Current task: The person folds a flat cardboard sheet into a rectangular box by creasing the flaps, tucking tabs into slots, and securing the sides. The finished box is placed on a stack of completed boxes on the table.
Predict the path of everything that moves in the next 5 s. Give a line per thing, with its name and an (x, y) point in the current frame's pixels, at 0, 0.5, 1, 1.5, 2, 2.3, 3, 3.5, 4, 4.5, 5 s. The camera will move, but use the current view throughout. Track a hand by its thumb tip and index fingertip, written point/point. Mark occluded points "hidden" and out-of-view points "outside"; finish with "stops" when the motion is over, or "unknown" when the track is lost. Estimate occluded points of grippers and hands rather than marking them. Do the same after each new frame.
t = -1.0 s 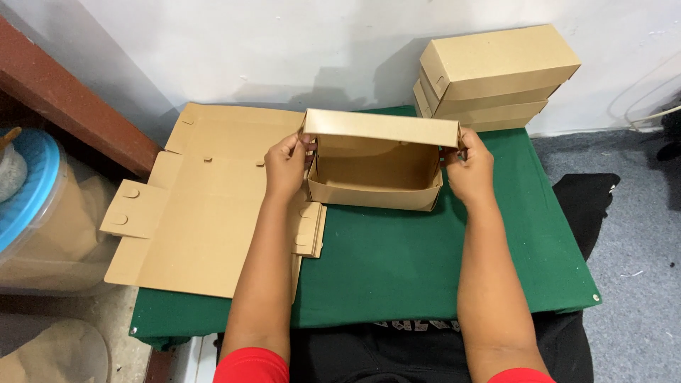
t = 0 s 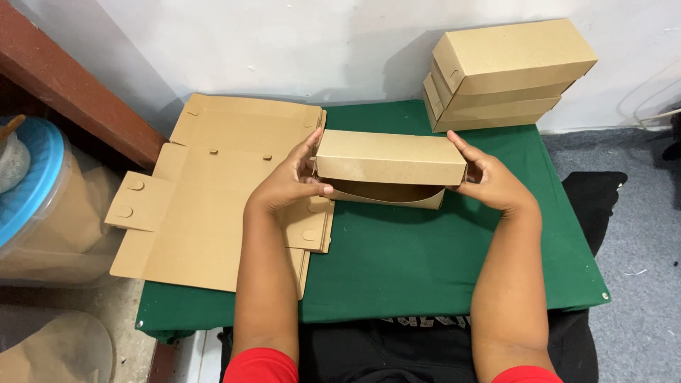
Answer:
brown cardboard box with hinged lid: (387, 168) (382, 156) (384, 151) (382, 151) (379, 148) (380, 149) (380, 148) (386, 149) (401, 164) stops
left hand: (331, 192)/(319, 130) (337, 159)/(317, 124) (328, 150)/(311, 128) (327, 146)/(310, 143) (320, 145)/(312, 139) (323, 145)/(317, 142) (310, 132)/(306, 119) (324, 139)/(322, 137) (354, 147)/(340, 115) (385, 181)/(380, 150) (426, 161)/(417, 132)
right hand: (446, 187)/(450, 134) (447, 196)/(443, 134) (443, 185)/(447, 135) (439, 194)/(442, 144) (438, 179)/(441, 138) (443, 177)/(442, 140) (433, 181)/(437, 152) (440, 168)/(442, 142) (451, 152)/(456, 131) (439, 171)/(442, 138) (484, 133)/(488, 121)

